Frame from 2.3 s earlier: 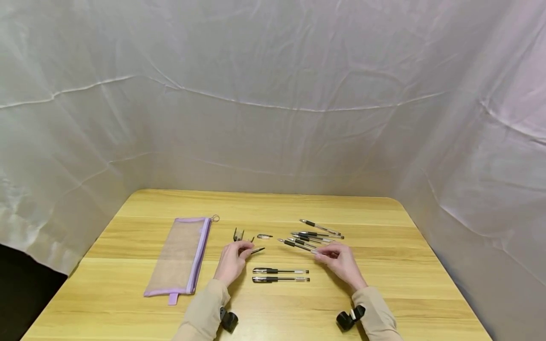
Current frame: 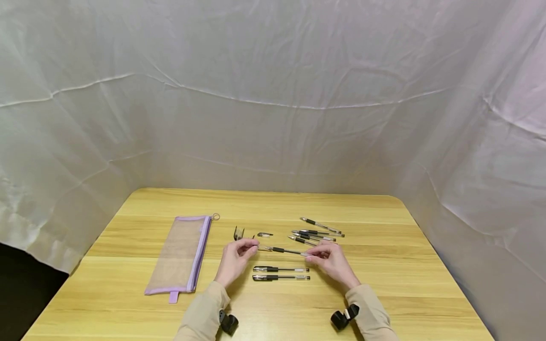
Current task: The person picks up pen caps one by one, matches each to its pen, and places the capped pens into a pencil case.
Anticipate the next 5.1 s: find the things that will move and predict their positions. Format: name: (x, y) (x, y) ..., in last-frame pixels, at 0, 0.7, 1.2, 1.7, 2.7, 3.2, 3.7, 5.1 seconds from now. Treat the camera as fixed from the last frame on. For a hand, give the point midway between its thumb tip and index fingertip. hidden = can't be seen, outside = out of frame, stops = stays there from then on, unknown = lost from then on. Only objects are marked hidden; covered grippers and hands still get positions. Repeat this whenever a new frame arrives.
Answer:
black-grip gel pen: (289, 251) (287, 251) (284, 251) (283, 253) (282, 255) (281, 256) (281, 256) (282, 262)
clear pen cap with black clip: (263, 248) (266, 249) (264, 251) (263, 253) (263, 255) (262, 255) (261, 255) (262, 262)
left hand: (259, 246) (262, 248) (261, 250) (259, 252) (259, 256) stops

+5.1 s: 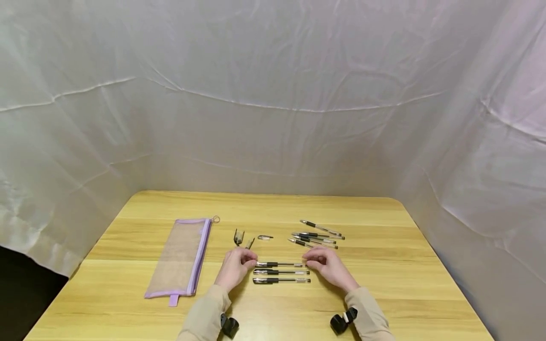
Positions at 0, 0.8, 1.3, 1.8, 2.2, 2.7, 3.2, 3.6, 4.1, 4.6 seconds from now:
left hand: (259, 260) (255, 255) (255, 255) (254, 256) (254, 257) (254, 257) (252, 257) (247, 254) (245, 248) (251, 244)
right hand: (306, 260) (333, 242) (331, 244) (329, 247) (328, 249) (328, 251) (328, 250) (326, 248) (322, 249) (320, 250)

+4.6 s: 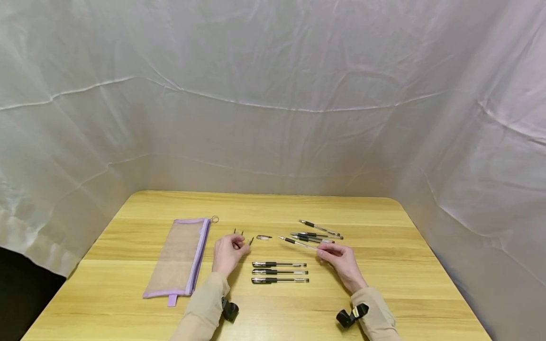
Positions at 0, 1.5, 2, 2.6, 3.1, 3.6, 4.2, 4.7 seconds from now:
black-grip gel pen: (301, 243) (298, 244) (294, 248) (289, 250) (288, 251) (288, 252) stops
clear pen cap with black clip: (249, 242) (252, 245) (256, 248) (261, 249) stops
left hand: (249, 244) (253, 247) (254, 247) (257, 248) (259, 249) stops
right hand: (319, 250) (317, 249) (314, 252) (310, 254) (308, 254) stops

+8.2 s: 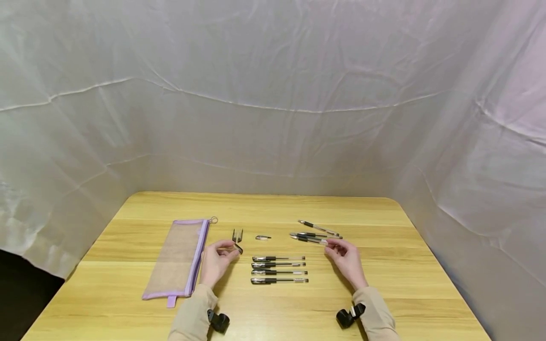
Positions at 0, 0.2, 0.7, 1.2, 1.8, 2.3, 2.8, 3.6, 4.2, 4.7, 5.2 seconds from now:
black-grip gel pen: (312, 241) (312, 241) (312, 241) (312, 240) (313, 241) (313, 244) (313, 242) (313, 236) (307, 238) (300, 242) (299, 242)

